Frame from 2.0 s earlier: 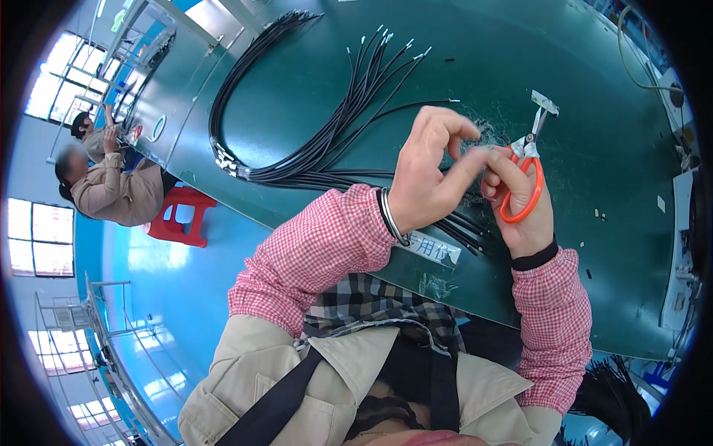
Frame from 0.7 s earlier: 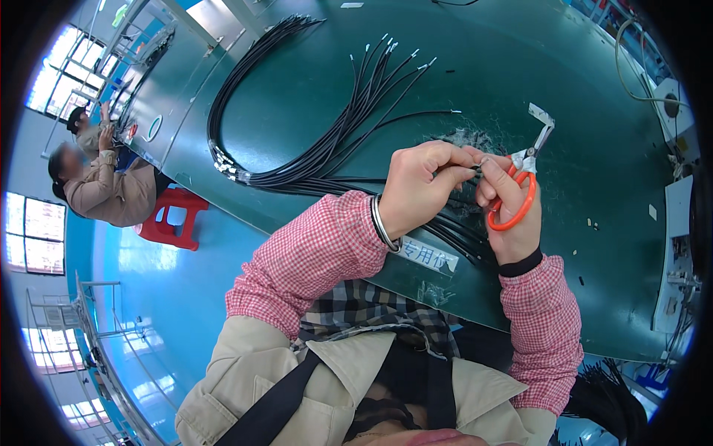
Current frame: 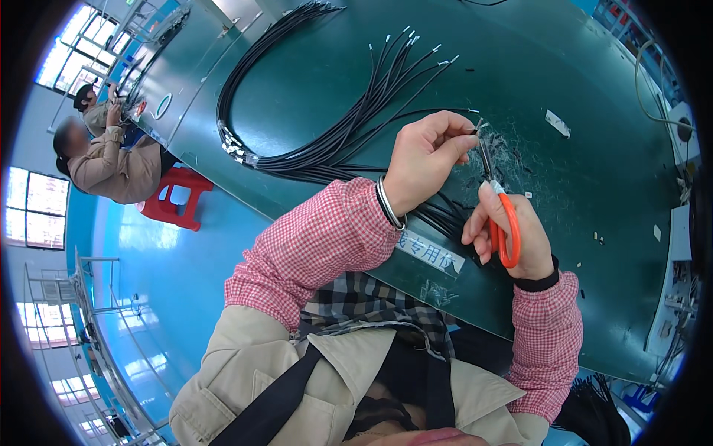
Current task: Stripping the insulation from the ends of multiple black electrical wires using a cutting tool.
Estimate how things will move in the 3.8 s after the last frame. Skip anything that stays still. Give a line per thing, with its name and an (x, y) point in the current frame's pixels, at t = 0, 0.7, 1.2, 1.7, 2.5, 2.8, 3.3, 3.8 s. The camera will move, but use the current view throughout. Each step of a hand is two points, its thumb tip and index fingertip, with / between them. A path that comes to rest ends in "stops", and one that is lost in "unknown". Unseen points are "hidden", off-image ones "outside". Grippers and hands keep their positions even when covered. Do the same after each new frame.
orange-handled scissors: (500, 203) (506, 201) (504, 203) (505, 204) (504, 205) (502, 204) (507, 203) (553, 186)
black wire: (468, 134) (474, 146) (477, 149) (474, 144) (474, 145) (473, 147) (478, 149) (467, 124)
left hand: (469, 144)/(472, 134) (471, 155)/(477, 146) stops
right hand: (488, 179)/(472, 230) (496, 175)/(478, 233) (486, 182)/(479, 240) (487, 182)/(476, 245) (483, 186)/(472, 245) (482, 186)/(472, 245) (488, 182)/(476, 239) (538, 161)/(521, 206)

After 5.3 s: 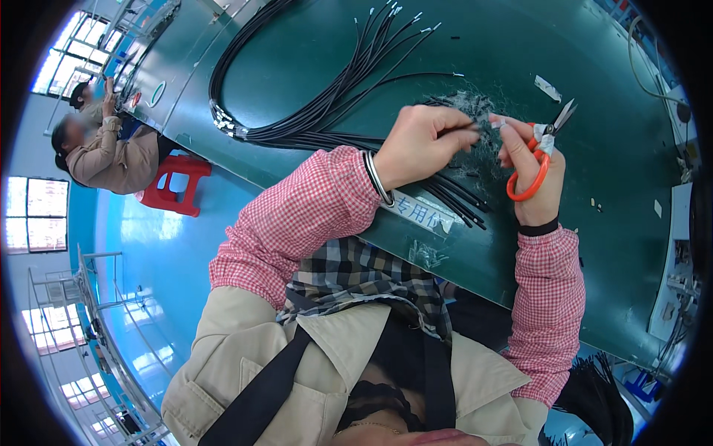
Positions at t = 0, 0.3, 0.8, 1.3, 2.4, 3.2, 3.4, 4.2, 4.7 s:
orange-handled scissors: (540, 149) (517, 171) (542, 154) (524, 165) (544, 152) (523, 149) (522, 149) (516, 145) (513, 145)
black wire: (468, 127) (388, 36) hidden hidden hidden hidden hidden hidden hidden
black wire: hidden hidden (474, 193) (482, 141) (472, 121) (479, 134) (480, 134) (485, 132) (475, 133)
left hand: (468, 134)/(471, 130) (411, 62)/(369, 11) (467, 183)/(476, 179) (472, 147)/(479, 145) (471, 136)/(472, 142) (472, 140)/(477, 137) (473, 139)/(477, 137) (482, 128)/(487, 123) (468, 127)/(472, 125)
right hand: (502, 133)/(496, 126) (485, 182)/(493, 183) (512, 145)/(507, 153) (499, 152)/(496, 135) (532, 140)/(532, 124) (491, 141)/(486, 131) (491, 138)/(487, 129) (490, 133)/(482, 132) (488, 134)/(477, 132)

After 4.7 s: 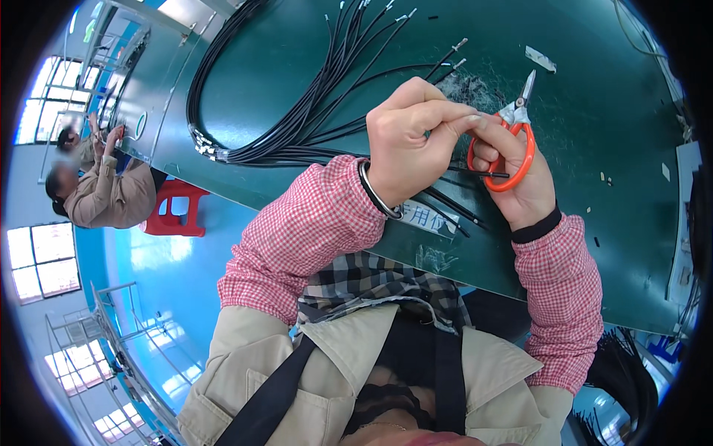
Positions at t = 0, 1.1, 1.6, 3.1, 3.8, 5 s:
orange-handled scissors: (514, 129) (519, 126) (513, 145) (485, 160) stops
black wire: (470, 120) (469, 115) (443, 91) (446, 94) (451, 102) (449, 103)
left hand: (462, 116)/(466, 113) (461, 127)/(461, 124) (444, 105)/(446, 102) (446, 104)/(452, 95) (450, 112)/(455, 98) (449, 112)/(454, 98)
right hand: (484, 120)/(472, 119) (489, 115)/(477, 113) (500, 124)/(476, 182) (461, 143)/(458, 208) stops

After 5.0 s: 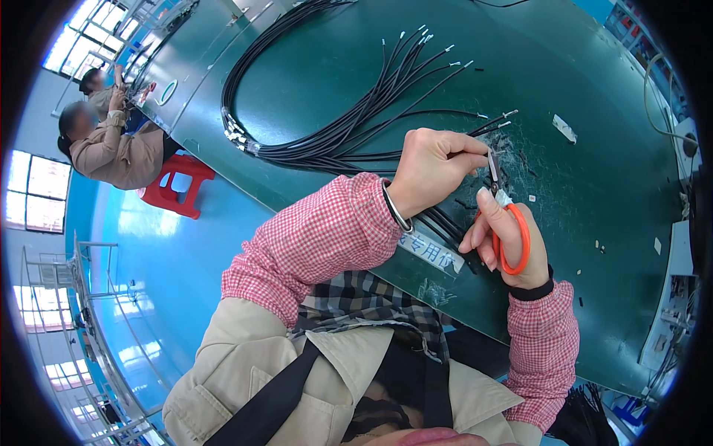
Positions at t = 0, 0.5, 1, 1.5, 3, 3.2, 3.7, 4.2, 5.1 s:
orange-handled scissors: (505, 210) (531, 203) (570, 197) (572, 190) (524, 210) (520, 211) (522, 214) (562, 201) (553, 207)
black wire: (479, 154) (483, 149) (465, 108) hidden hidden hidden hidden hidden hidden
black wire: hidden hidden hidden (488, 230) (503, 152) (505, 159) (508, 165) (515, 174) (511, 183)
left hand: (477, 162)/(484, 151) (478, 158)/(485, 145) (441, 134)/(461, 105) (477, 231)/(482, 222) (497, 169)/(501, 159) (496, 169)/(500, 158) (497, 173)/(503, 165) (498, 177)/(506, 171) (501, 189)/(506, 187)
right hand: (485, 192)/(470, 246) (493, 189)/(487, 224) (556, 172)/(544, 190) (556, 171)/(543, 178) (498, 205)/(506, 222) (495, 202)/(500, 227) (498, 202)/(504, 228) (525, 185)/(518, 194) (519, 188)/(520, 182)

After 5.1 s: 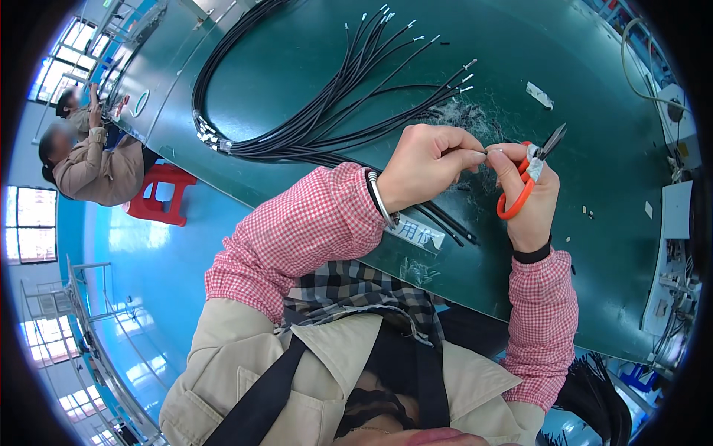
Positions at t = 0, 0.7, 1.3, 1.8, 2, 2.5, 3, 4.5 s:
orange-handled scissors: (529, 173) (523, 170) (528, 170) (529, 172) (520, 177) (517, 167) (486, 189) (487, 189)
black wire: (482, 153) (488, 150) (486, 146) (472, 147) (472, 156) (470, 148) (460, 124) (460, 132)
left hand: (473, 160)/(478, 158) (482, 158)/(486, 152) (473, 145)/(474, 140) (465, 160)/(467, 153) (469, 164)/(470, 159) (465, 159)/(471, 151) (456, 136)/(462, 125) (456, 144)/(464, 135)
right hand: (491, 157)/(492, 151) (506, 149)/(494, 150) (494, 154)/(484, 154) (496, 154)/(489, 144) (487, 156)/(478, 144) (486, 158)/(478, 158) (465, 168)/(442, 220) (466, 169)/(454, 226)

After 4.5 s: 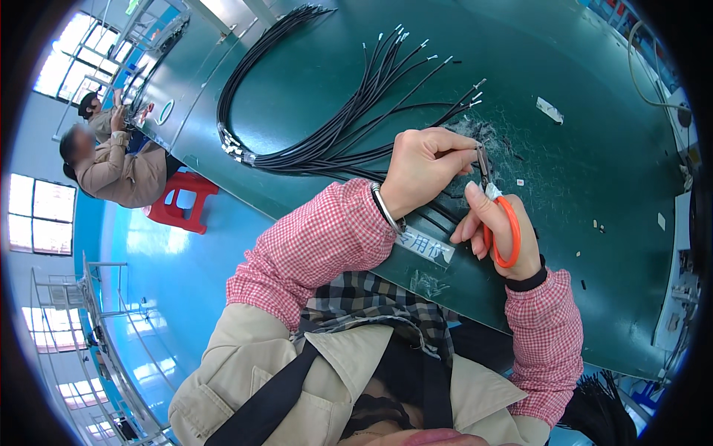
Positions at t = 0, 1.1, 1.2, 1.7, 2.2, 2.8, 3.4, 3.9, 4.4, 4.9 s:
orange-handled scissors: (495, 203) (500, 202) (498, 202) (520, 189) (548, 188) (556, 177) (559, 175) (543, 185) (554, 174) (538, 189)
black wire: hidden hidden hidden hidden hidden (459, 215) (484, 225) (496, 164) (489, 153) (495, 164)
left hand: (466, 160)/(474, 151) (467, 160)/(478, 154) (468, 160)/(478, 153) (467, 157)/(477, 150) (454, 158)/(467, 139) (451, 199)/(460, 195) (479, 210)/(480, 210) (486, 166)/(492, 160) stops
right hand: (475, 184)/(463, 239) (476, 184)/(467, 238) (473, 184)/(466, 238) (491, 175)/(476, 210) (520, 164)/(517, 153) (531, 156)/(526, 154) (534, 157)/(529, 152) (514, 167)/(506, 162) (526, 167)/(526, 161) (506, 172)/(504, 159)

